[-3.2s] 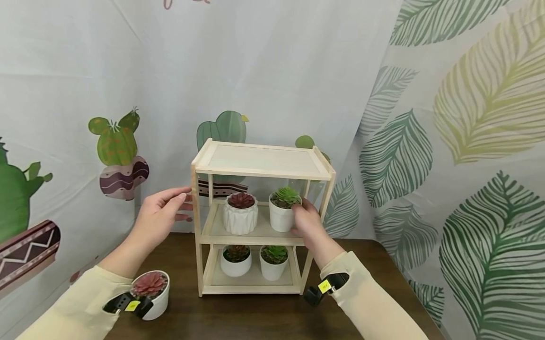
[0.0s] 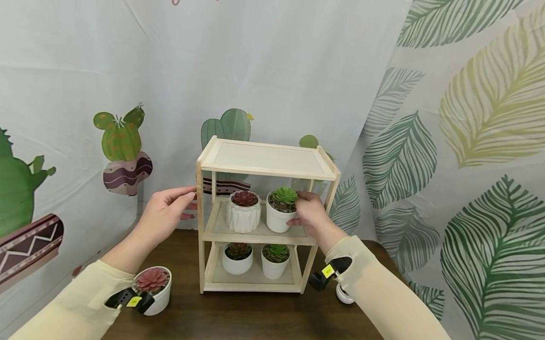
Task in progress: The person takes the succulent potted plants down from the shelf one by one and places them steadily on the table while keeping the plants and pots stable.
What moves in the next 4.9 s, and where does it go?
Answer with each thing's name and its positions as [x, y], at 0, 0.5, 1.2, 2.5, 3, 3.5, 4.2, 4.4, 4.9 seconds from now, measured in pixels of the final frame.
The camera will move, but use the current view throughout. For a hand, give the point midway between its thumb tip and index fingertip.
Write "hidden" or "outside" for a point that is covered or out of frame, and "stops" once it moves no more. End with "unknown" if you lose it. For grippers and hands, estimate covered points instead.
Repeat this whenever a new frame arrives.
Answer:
light green succulent in smooth white pot: [280, 211] [280, 212] [283, 213] [304, 224] [317, 232] [329, 247] [336, 267] [337, 271] [336, 285]
right hand: [290, 196] [287, 196] [289, 197] [308, 207] [320, 215] [333, 230] [337, 249] [339, 255] [338, 270]

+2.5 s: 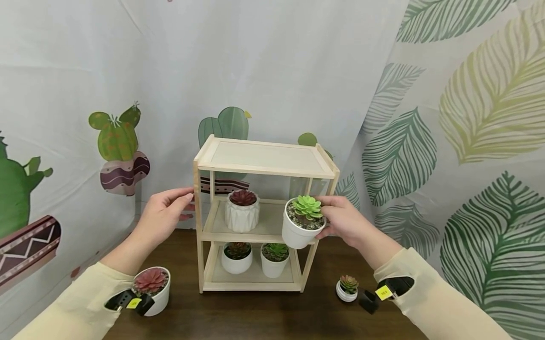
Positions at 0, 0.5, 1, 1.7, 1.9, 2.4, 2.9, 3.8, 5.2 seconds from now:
light green succulent in smooth white pot: [303, 223] [316, 231] [329, 246] [336, 266] [337, 270] [336, 284] [334, 287] [336, 297] [336, 304]
right hand: [306, 206] [319, 214] [332, 229] [336, 248] [338, 254] [338, 268] [337, 273] [341, 284] [343, 290]

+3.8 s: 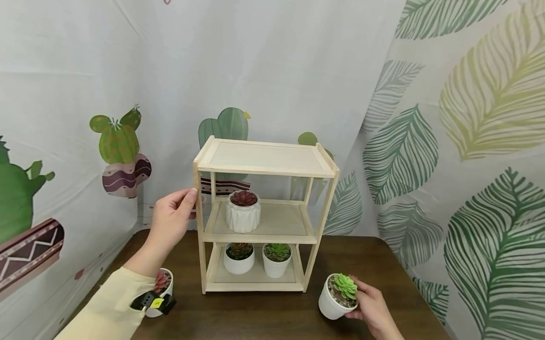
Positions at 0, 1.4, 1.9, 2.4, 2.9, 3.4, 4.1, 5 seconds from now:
left hand: [195, 190] [194, 191] [194, 191] [189, 193] [187, 198] [202, 201] [220, 198] [226, 196]
right hand: [343, 284] [346, 290] [346, 289] [355, 267] [347, 244] [335, 214] [324, 192] [323, 195]

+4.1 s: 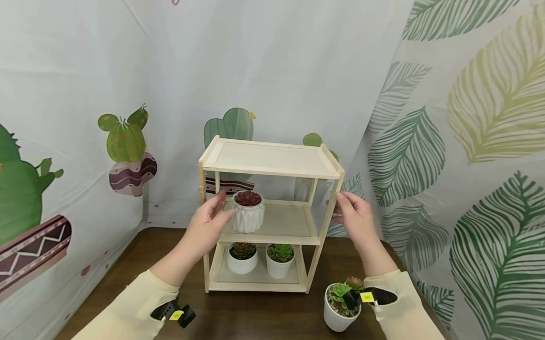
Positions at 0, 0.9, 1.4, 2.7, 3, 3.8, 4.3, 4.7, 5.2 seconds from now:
left hand: [225, 198] [230, 195] [231, 194] [230, 198] [229, 197] [231, 196] [234, 196] [232, 198] [236, 200]

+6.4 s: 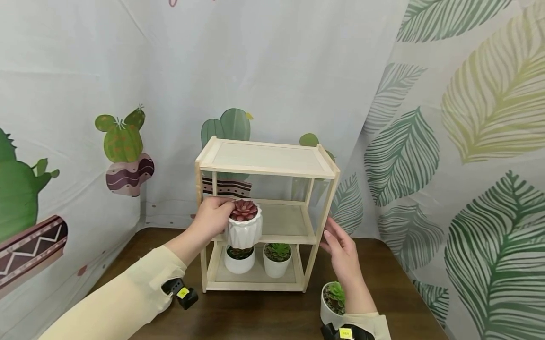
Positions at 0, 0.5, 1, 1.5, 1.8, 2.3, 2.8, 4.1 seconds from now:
dark red succulent in ribbed white pot: [244, 225] [244, 227] [244, 231] [243, 234] [241, 234] [237, 231] [221, 232] [175, 251]
left hand: [229, 202] [231, 206] [230, 211] [230, 213] [228, 214] [224, 210] [209, 210] [161, 226]
right hand: [320, 222] [318, 235] [317, 237] stops

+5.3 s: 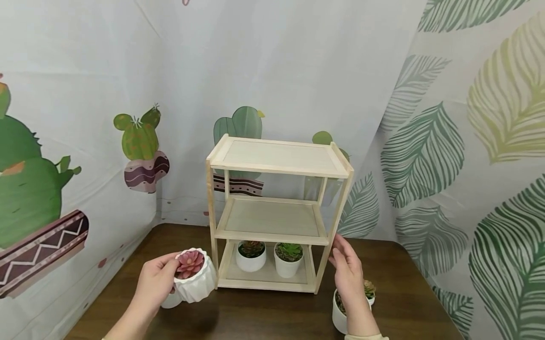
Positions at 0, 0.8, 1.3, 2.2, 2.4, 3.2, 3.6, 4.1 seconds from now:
dark red succulent in ribbed white pot: [193, 275] [199, 296] [201, 301] [202, 299] [202, 299] stops
left hand: [177, 255] [182, 277] [184, 282] [184, 281] [185, 281] [187, 282] stops

